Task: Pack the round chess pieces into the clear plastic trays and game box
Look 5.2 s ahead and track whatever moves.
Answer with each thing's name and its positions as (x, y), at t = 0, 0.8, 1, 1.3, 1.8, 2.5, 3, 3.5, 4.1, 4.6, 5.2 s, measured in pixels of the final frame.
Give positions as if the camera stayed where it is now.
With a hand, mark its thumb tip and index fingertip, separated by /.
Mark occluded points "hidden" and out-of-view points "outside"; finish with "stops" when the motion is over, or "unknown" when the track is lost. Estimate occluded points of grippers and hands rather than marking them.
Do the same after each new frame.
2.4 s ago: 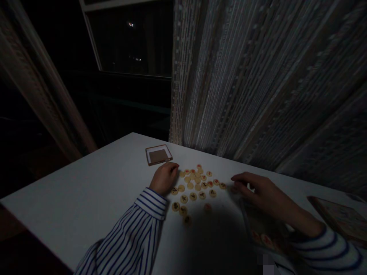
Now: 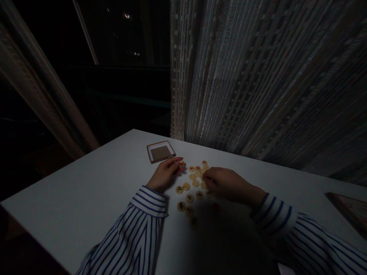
round wooden chess piece with red character: (182, 165) (182, 167) (182, 167) (182, 169) (187, 172) (199, 177) (211, 186) (227, 194) (254, 211) (288, 216) (284, 212)
left hand: (181, 162)/(183, 160) (187, 171)/(186, 163) (187, 170)/(187, 164) (187, 169)/(187, 165) (189, 168)/(191, 168) (204, 183)/(201, 170) (215, 192)/(212, 178) (231, 200)/(221, 188) (256, 218)/(245, 199) (289, 223)/(267, 203) (287, 218)/(268, 203)
right hand: (208, 180)/(207, 184) (208, 181)/(207, 184) (208, 182)/(207, 185) (210, 182)/(210, 186) (219, 184)/(215, 186) (241, 190)/(232, 186) (261, 196)/(248, 191) (275, 202)/(259, 194) (294, 215)/(273, 203) (299, 221)/(278, 205) (287, 220)/(270, 206)

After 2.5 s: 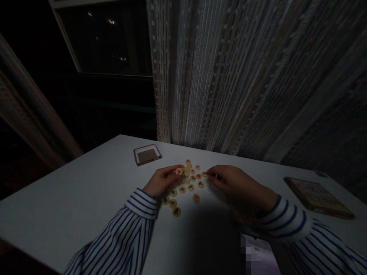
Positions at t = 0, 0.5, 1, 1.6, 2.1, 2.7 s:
round wooden chess piece with red character: (179, 172) (188, 177) (197, 181) (215, 190) (234, 189) (237, 190)
left hand: (183, 176)/(182, 167) (192, 182)/(191, 172) (202, 186)/(196, 178) (219, 196)/(214, 185) (240, 195)/(229, 185) (242, 194)/(232, 186)
right hand: (211, 178)/(206, 177) (225, 181)/(218, 179) (234, 183)/(225, 180) (244, 190)/(233, 185) (248, 194)/(236, 186) (244, 197)/(233, 188)

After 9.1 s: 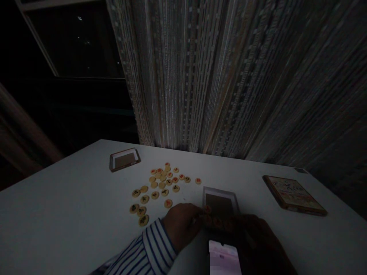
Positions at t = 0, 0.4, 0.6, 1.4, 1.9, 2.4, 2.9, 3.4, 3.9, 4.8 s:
round wooden chess piece with red character: (170, 175) (170, 175) (170, 175) (170, 175) (170, 175) hidden hidden hidden hidden (176, 164)
left hand: (199, 221)/(204, 216) (200, 224)/(205, 215) (201, 225)/(206, 216) (204, 231)/(209, 213) (204, 228)/(208, 214) (178, 167)/(180, 163) (167, 162)/(170, 160) (168, 175)/(170, 173) (170, 176)/(173, 174) (176, 167)/(177, 162)
right hand: (243, 240)/(229, 227) (237, 237)/(225, 224) (238, 236)/(226, 223) (233, 241)/(222, 224) (238, 228)/(230, 218) (226, 179)/(221, 174) (206, 162)/(202, 159) (206, 166)/(203, 161) (202, 171)/(199, 166) (199, 176)/(196, 171)

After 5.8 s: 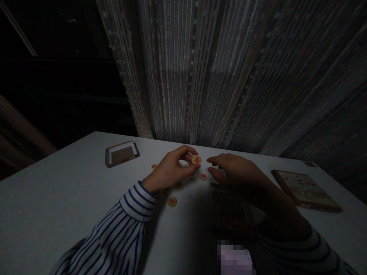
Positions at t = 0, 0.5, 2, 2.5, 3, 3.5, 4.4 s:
round wooden chess piece with red character: (196, 160) (200, 162) (220, 173) (225, 191) (220, 195) stops
left hand: (200, 164)/(198, 157) (205, 170)/(200, 159) (220, 180)/(220, 168) (226, 198)/(225, 185) (224, 202)/(221, 192) (222, 202)/(219, 192) (216, 198)/(215, 192)
right hand: (212, 169)/(207, 162) (213, 168)/(207, 160) (229, 181)/(217, 169) (232, 199)/(222, 188) (224, 203)/(218, 195) stops

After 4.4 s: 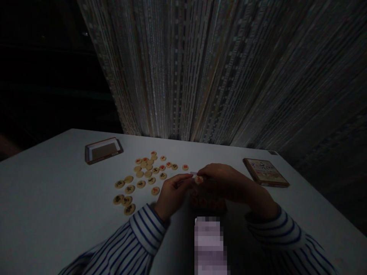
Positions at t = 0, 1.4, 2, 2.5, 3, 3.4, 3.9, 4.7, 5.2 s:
round wooden chess piece with red character: (198, 180) hidden hidden hidden hidden hidden hidden (201, 194) (201, 194)
left hand: (193, 181)/(194, 177) (188, 185)/(192, 180) (187, 186)/(192, 181) (187, 186)/(192, 181) (187, 186)/(192, 181) (187, 186)/(192, 181) (187, 183)/(191, 180) (188, 182)/(191, 180) (188, 190)/(192, 181)
right hand: (201, 183)/(197, 179) (205, 190)/(208, 194) (207, 192)/(207, 196) (209, 194)/(207, 198) (209, 194)/(207, 198) (209, 195)/(207, 199) (211, 187)/(209, 190) (212, 183)/(207, 178) (218, 197)/(218, 180)

